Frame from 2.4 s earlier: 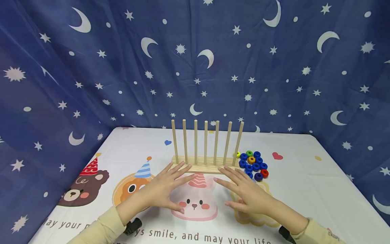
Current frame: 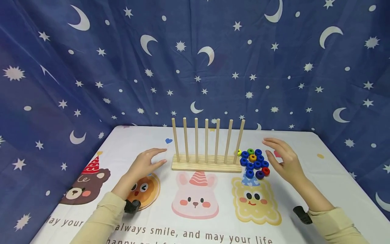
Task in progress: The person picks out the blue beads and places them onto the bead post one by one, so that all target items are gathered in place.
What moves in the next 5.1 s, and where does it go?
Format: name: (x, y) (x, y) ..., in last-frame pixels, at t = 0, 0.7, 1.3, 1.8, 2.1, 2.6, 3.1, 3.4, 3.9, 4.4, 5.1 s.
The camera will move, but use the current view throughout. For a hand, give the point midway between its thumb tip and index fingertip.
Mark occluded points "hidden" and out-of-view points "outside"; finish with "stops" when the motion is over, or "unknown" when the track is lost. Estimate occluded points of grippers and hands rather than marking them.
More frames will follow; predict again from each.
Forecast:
left hand: (166, 156) (172, 160) (176, 161) stops
right hand: (264, 147) (266, 152) (264, 160) (265, 161) (264, 163) (264, 164) (265, 166) (265, 166) (264, 165) (266, 166) (261, 166)

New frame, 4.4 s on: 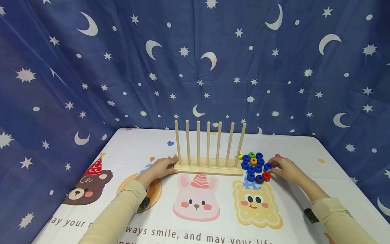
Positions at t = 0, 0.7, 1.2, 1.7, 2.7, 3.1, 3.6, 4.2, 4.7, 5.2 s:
blue bead: (268, 167) (264, 167) (255, 173) (244, 174) (225, 164) (219, 156) (208, 145) (200, 137) (190, 128) (186, 121)
right hand: (267, 169) (262, 169) (254, 175) (244, 174) (224, 164) (217, 157) (208, 146) (200, 137) (190, 129) (185, 121)

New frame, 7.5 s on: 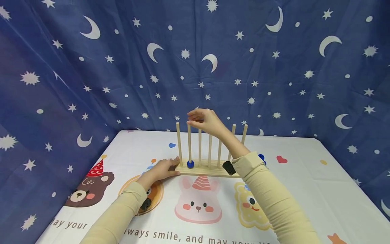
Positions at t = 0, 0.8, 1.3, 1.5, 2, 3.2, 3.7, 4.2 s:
right hand: (187, 119) (187, 118) (188, 116) (189, 117) (192, 119) (219, 138) (230, 150) (245, 163)

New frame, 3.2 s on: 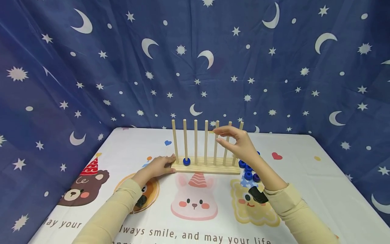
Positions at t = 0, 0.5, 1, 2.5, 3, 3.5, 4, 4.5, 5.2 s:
blue bead: (248, 176) (248, 176) (248, 176) (248, 176) (248, 176) (247, 176) (245, 175) (240, 173) (229, 171)
right hand: (215, 135) (226, 148) (241, 160) (248, 174) (247, 176) (246, 177) (243, 175) (239, 174) (228, 172)

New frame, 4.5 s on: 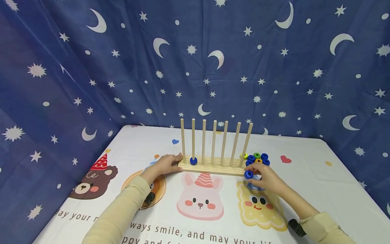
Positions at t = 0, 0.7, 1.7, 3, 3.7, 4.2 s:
blue bead: (249, 175) (238, 172) (224, 160) (204, 149) (200, 135) (200, 121)
right hand: (247, 176) (236, 173) (222, 161) (203, 149) (198, 135) (198, 122)

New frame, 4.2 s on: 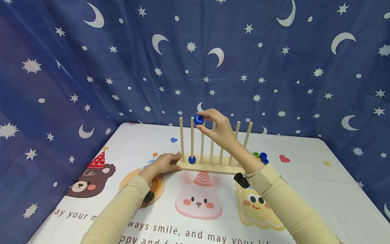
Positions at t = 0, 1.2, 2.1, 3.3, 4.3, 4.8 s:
blue bead: (199, 120) (193, 114) (193, 114) (192, 156) stops
right hand: (197, 120) (191, 115) (190, 115) (192, 112) (200, 110) (224, 108)

